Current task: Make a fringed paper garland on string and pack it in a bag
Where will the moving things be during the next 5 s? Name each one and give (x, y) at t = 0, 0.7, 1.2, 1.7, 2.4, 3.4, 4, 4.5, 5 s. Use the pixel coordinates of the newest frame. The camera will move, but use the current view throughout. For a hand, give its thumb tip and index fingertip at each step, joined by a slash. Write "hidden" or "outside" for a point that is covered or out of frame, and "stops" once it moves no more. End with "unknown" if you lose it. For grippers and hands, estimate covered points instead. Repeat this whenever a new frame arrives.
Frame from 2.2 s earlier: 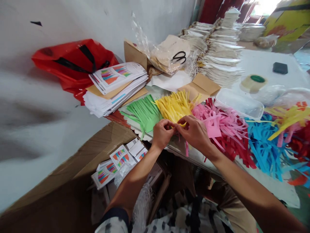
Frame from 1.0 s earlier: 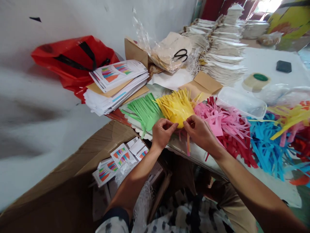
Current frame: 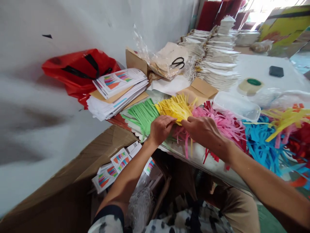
yellow fringed tissue sheet: (178, 112) (212, 108) hidden hidden (264, 193) (267, 184) (261, 180) (265, 182) (282, 188)
stack of yellow fringed tissue sheets: (173, 107) (167, 97) (172, 85) (171, 108) stops
left hand: (175, 121)/(178, 120) (153, 90)/(154, 88) (172, 93)/(173, 90) (215, 142)/(213, 132) (252, 181)/(254, 166) (251, 178)/(244, 181) (245, 169)/(237, 170) (262, 190)/(277, 192) (266, 206)/(286, 200)
right hand: (188, 125)/(186, 127) (244, 119)/(243, 116) unknown

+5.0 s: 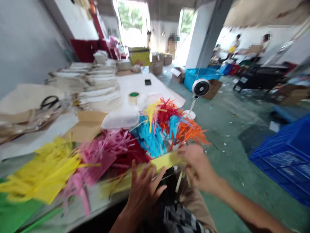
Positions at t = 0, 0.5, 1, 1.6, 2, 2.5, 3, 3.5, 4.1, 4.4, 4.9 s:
yellow fringed tissue sheet: (160, 164) (157, 165) (163, 163) (161, 167) (159, 167) (159, 166) (154, 168) (164, 165) (164, 171) stops
left hand: (165, 182)/(167, 168) (144, 180)/(149, 175) (166, 184)/(163, 167) (155, 179)/(156, 176) (150, 170)/(148, 173) (151, 169)/(153, 162) (131, 180)/(136, 180) (163, 181)/(163, 168) (164, 181)/(161, 174) (161, 174)/(160, 173) (153, 172)/(149, 176)
right hand: (185, 167)/(175, 156) (173, 175)/(166, 166) (172, 175)/(167, 168) (172, 168)/(170, 167) (169, 160)/(172, 161) (167, 162)/(165, 159) (177, 170)/(167, 167) (176, 170)/(169, 164) (173, 173)/(168, 173) (173, 172)/(171, 170) (173, 166)/(175, 166)

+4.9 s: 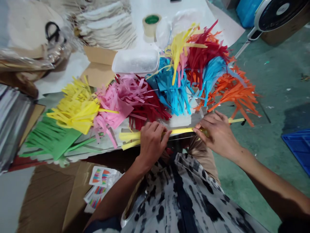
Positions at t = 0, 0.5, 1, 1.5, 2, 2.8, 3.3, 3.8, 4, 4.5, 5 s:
yellow fringed tissue sheet: (182, 131) (181, 132) (183, 130) (182, 128) (181, 129) (143, 142) (168, 166) (167, 162) (163, 159) (148, 156) (134, 144)
left hand: (170, 131)/(166, 133) (175, 133)/(179, 129) (171, 135)/(176, 133) (176, 129)/(174, 130) (171, 128)/(172, 126) (176, 148)/(183, 144) (180, 153)/(184, 152) (173, 148)/(171, 151) (165, 140)/(165, 144) (152, 128)/(152, 133) (137, 123)/(134, 118)
right hand: (196, 129)/(197, 129) (193, 131)/(185, 129) (195, 132)/(191, 130) (191, 127)/(192, 129) (194, 126)/(194, 125) (185, 145)/(178, 140) (190, 144)/(173, 138) (171, 140)/(162, 141) (165, 134)/(156, 137) (148, 117)/(147, 120) (147, 70)/(148, 65)

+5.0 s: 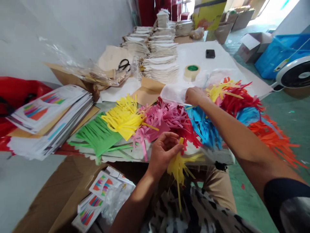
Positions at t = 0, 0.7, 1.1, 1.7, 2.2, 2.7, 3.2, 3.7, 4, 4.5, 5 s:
yellow fringed tissue sheet: (178, 163) (176, 167) (182, 170) (179, 178) (180, 180) (182, 177) (185, 175) (188, 173) (193, 172) (207, 158) (219, 81)
left hand: (185, 145)/(179, 140) (180, 150)/(178, 150) (187, 159)/(185, 160) (191, 172)/(191, 175) (194, 173)/(194, 176) (196, 172)/(196, 173) (200, 173)/(197, 171) (199, 170)/(196, 170) (207, 174)/(203, 170) (204, 165)/(200, 171) (158, 157)/(160, 159)
right hand: (187, 101)/(187, 97) (187, 95)/(187, 96) (188, 153)/(186, 154) (193, 169)/(190, 168) (196, 170)/(194, 172) (199, 170)/(198, 172) (199, 171)/(197, 167) (202, 170)/(198, 167) (208, 167)/(208, 171) (235, 131)/(233, 133) (208, 101)/(208, 97)

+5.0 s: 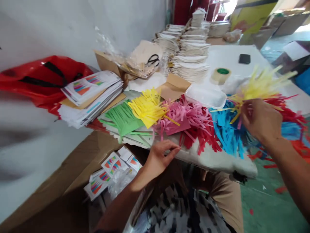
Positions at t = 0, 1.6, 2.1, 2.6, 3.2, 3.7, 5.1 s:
green fringed tissue sheet: (124, 119) (124, 119) (124, 119) (124, 119) (120, 118) (119, 118) (175, 129)
left hand: (179, 148)/(180, 150) (125, 134)/(123, 129) (122, 132)/(120, 127) (117, 131)/(118, 128) (113, 130)/(116, 128) (113, 131)/(117, 128) (105, 134)/(112, 127)
right hand: (241, 105)/(242, 101) (130, 131)/(130, 131) unknown

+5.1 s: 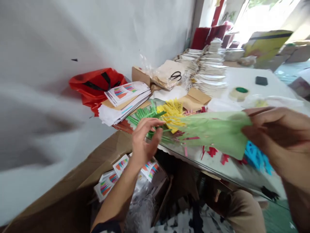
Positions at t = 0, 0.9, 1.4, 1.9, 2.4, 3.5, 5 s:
green fringed tissue sheet: (216, 131) outside (259, 176) (262, 178) (261, 175) (266, 176) (265, 180)
left hand: (159, 128)/(162, 124) outside/(271, 221) (240, 153)/(234, 138) (255, 195)/(264, 185) (245, 171)/(240, 172) (260, 196)/(268, 188) (253, 187)/(257, 184)
right hand: (245, 127)/(250, 128) outside (274, 178)/(273, 171) (275, 202)/(271, 180) (278, 186)/(270, 182) (303, 191)/(300, 183) (275, 198)/(271, 194)

